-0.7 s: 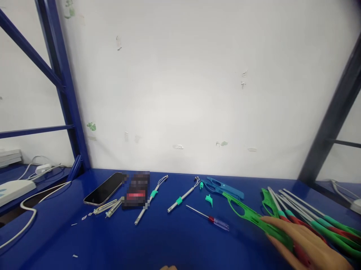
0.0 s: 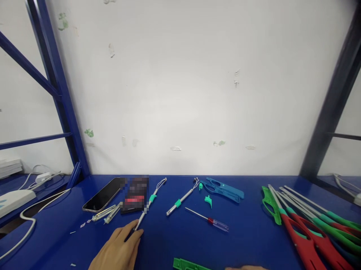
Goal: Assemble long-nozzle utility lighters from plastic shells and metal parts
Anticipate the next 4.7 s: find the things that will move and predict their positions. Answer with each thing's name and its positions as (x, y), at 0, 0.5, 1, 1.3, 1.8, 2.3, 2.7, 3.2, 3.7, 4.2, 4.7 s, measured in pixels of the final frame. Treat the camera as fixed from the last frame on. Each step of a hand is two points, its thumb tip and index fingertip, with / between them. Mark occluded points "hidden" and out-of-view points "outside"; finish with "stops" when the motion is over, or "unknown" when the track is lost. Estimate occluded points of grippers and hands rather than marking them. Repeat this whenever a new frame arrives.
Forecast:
metal nozzle tube with teal collar and white wires: hidden hidden (140, 224) (167, 258) outside outside outside outside outside outside outside

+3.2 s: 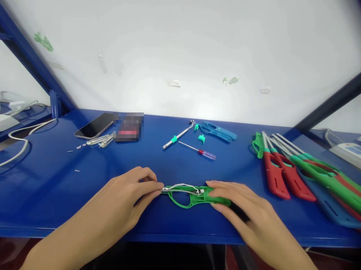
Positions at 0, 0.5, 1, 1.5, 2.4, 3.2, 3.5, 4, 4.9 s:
metal nozzle tube with teal collar and white wires: (147, 191) (149, 190) (151, 190) (150, 191) (149, 193) (150, 195) (150, 195) (149, 196) (149, 198)
left hand: (159, 189)/(166, 190) (158, 192)/(168, 189) (177, 185)/(181, 188) (176, 183)/(181, 188) (175, 185)/(182, 188) (175, 187)/(183, 193) (175, 188)/(182, 192) (175, 188)/(183, 195) (178, 190)/(185, 193)
right hand: (216, 205)/(207, 199) (213, 199)/(205, 189) (201, 191)/(196, 190) (198, 185)/(196, 190) (197, 190)/(195, 193) (200, 193)/(198, 197) (200, 190)/(197, 195) (200, 192)/(196, 195) (201, 194)/(197, 196)

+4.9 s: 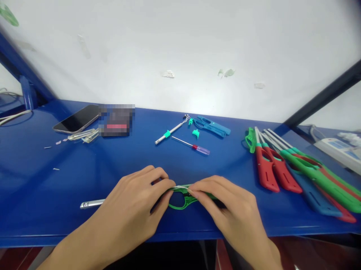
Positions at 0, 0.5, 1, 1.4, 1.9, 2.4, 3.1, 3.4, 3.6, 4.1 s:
left hand: (169, 188)/(178, 190) (169, 187)/(177, 189) (170, 188)/(176, 189) (170, 187)/(180, 186) (175, 192)/(185, 195) (173, 191)/(185, 197) (165, 200)/(182, 192) (161, 214)/(183, 199) (165, 213)/(185, 198) (169, 210)/(186, 206)
right hand: (194, 191)/(189, 193) (195, 188)/(191, 191) (204, 195)/(197, 197) (204, 197)/(195, 196) (202, 198)/(191, 194) (201, 200)/(189, 192) (201, 196)/(191, 195) (201, 197)/(190, 193) (201, 196)/(190, 190) (201, 196)/(191, 185)

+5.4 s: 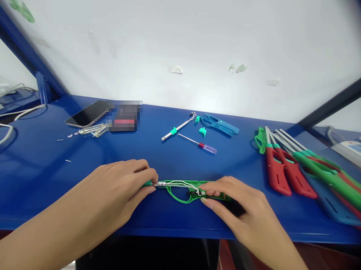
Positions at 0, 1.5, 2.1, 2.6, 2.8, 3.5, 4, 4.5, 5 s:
left hand: (152, 181)/(155, 190) (146, 193)/(171, 186) (145, 197)/(170, 191) (145, 198)/(168, 192) (141, 197)/(169, 190) (141, 195)/(169, 192) (150, 191)/(168, 193) (148, 189)/(166, 193) (149, 193)/(168, 193)
right hand: (205, 198)/(199, 193) (206, 193)/(203, 196) (205, 198)/(200, 193) (192, 185)/(196, 194) (196, 183)/(197, 194) (192, 186)/(193, 195) stops

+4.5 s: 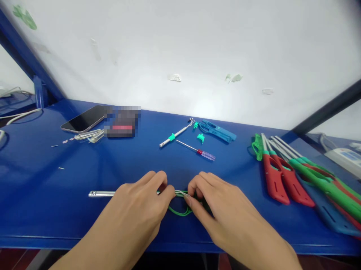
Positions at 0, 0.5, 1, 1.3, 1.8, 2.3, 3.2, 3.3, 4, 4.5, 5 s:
left hand: (145, 198)/(164, 202) (146, 203)/(166, 202) (154, 197)/(165, 204) (154, 200)/(166, 204) (150, 202)/(165, 203) (153, 202)/(168, 203) (148, 204)/(169, 201) (149, 202)/(169, 200) (148, 205)/(171, 198) (152, 199)/(169, 198) (146, 206)/(170, 197)
right hand: (190, 196)/(192, 205) (190, 194)/(192, 204) (190, 194)/(193, 204) (190, 193)/(192, 203) (195, 193)/(189, 201) (200, 192)/(192, 197) (192, 192)/(189, 197) (192, 192)/(189, 198) (194, 189)/(193, 195) (193, 190)/(192, 191) (195, 188)/(188, 197)

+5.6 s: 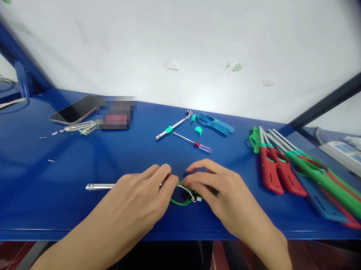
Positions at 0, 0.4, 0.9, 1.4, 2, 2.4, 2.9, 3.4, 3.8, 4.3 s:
left hand: (144, 195)/(167, 187) (144, 196)/(168, 187) (145, 197)/(167, 194) (148, 196)/(172, 191) (149, 196)/(169, 193) (151, 190)/(172, 190) (150, 193)/(177, 186) (150, 193)/(175, 187) (149, 190)/(175, 187) (141, 183)/(161, 189)
right hand: (192, 180)/(181, 190) (192, 180)/(182, 190) (194, 182)/(180, 190) (191, 183)/(181, 189) (191, 183)/(180, 188) (193, 184)/(182, 188) (200, 196)/(199, 196) (201, 191)/(199, 196) (207, 202)/(196, 193) (210, 203)/(198, 197)

